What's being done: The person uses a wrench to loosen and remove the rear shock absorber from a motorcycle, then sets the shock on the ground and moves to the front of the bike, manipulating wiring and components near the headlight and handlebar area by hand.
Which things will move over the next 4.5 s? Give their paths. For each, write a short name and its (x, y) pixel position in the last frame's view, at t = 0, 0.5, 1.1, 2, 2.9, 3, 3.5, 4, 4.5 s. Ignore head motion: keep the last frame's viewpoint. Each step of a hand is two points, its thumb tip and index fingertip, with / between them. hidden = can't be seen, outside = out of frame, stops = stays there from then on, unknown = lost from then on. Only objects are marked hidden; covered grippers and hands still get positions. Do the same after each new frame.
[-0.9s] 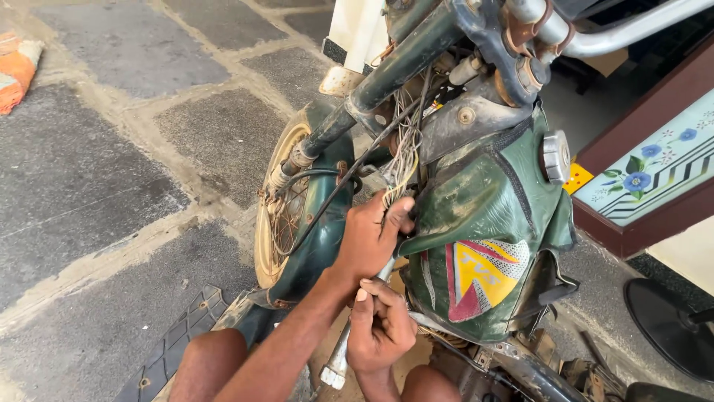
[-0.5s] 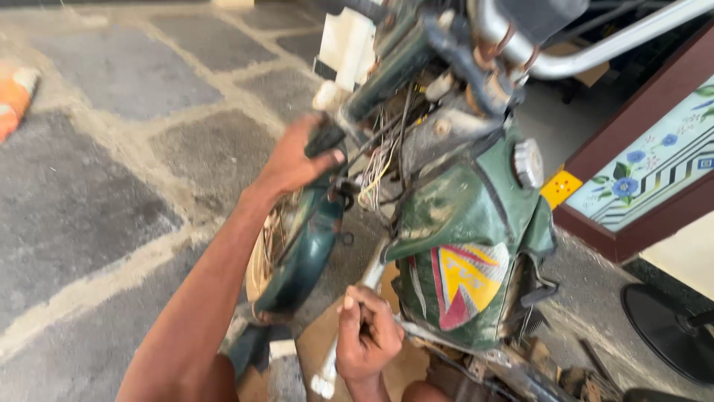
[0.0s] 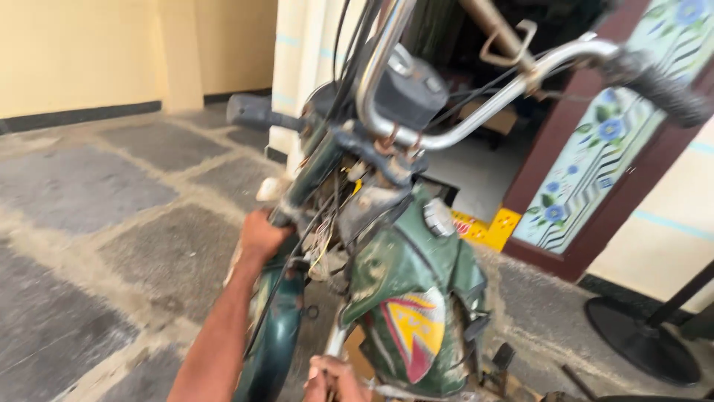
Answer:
silver socket wrench: (336, 344) (335, 337) (326, 337) (313, 393) outside outside outside outside outside
motorcycle front fork, wheel and handlebar assembly: (310, 179) (308, 191) (296, 208) (309, 252) (281, 280) (280, 282) (265, 288) (273, 292) (276, 293)
left hand: (295, 228)/(285, 218) (295, 234)/(281, 221) (285, 251)/(266, 242) (307, 287)/(292, 281) (323, 283)/(305, 273) (317, 280)/(304, 278) (306, 284)/(307, 284) (307, 287)/(314, 291) (317, 296)/(316, 296)
right hand: (321, 366)/(322, 362) (318, 355)/(317, 346) (310, 354)/(308, 349) (313, 356)/(315, 345) (326, 365)/(327, 355) (324, 365)/(325, 356) (317, 372)/(319, 365) (321, 373)/(324, 368) (326, 372)/(328, 366)

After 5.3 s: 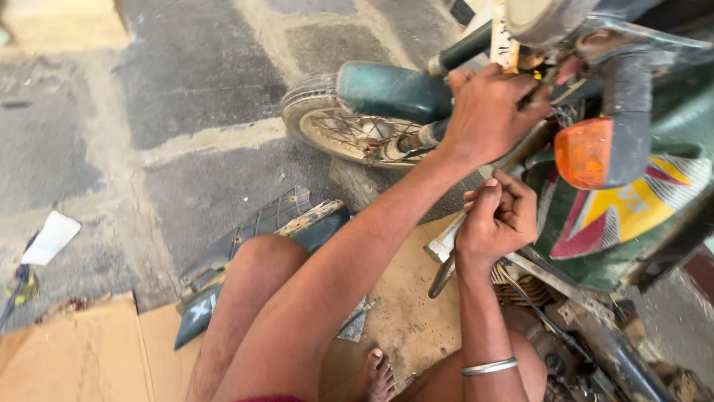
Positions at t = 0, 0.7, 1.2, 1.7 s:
silver socket wrench: (463, 226) (464, 193) (460, 185) (444, 187)
motorcycle front fork, wheel and handlebar assembly: (480, 78) (460, 53) (449, 53) (449, 53)
bundle of motorcycle wires: (563, 112) (533, 68) (513, 68) (516, 74)
left hand: (549, 99)/(533, 99) (522, 66)/(506, 80) (503, 71)/(501, 67) (507, 88)/(510, 82)
right hand: (495, 180)/(494, 175) (543, 90)/(554, 81) (543, 68)/(548, 72) (529, 89)/(531, 83)

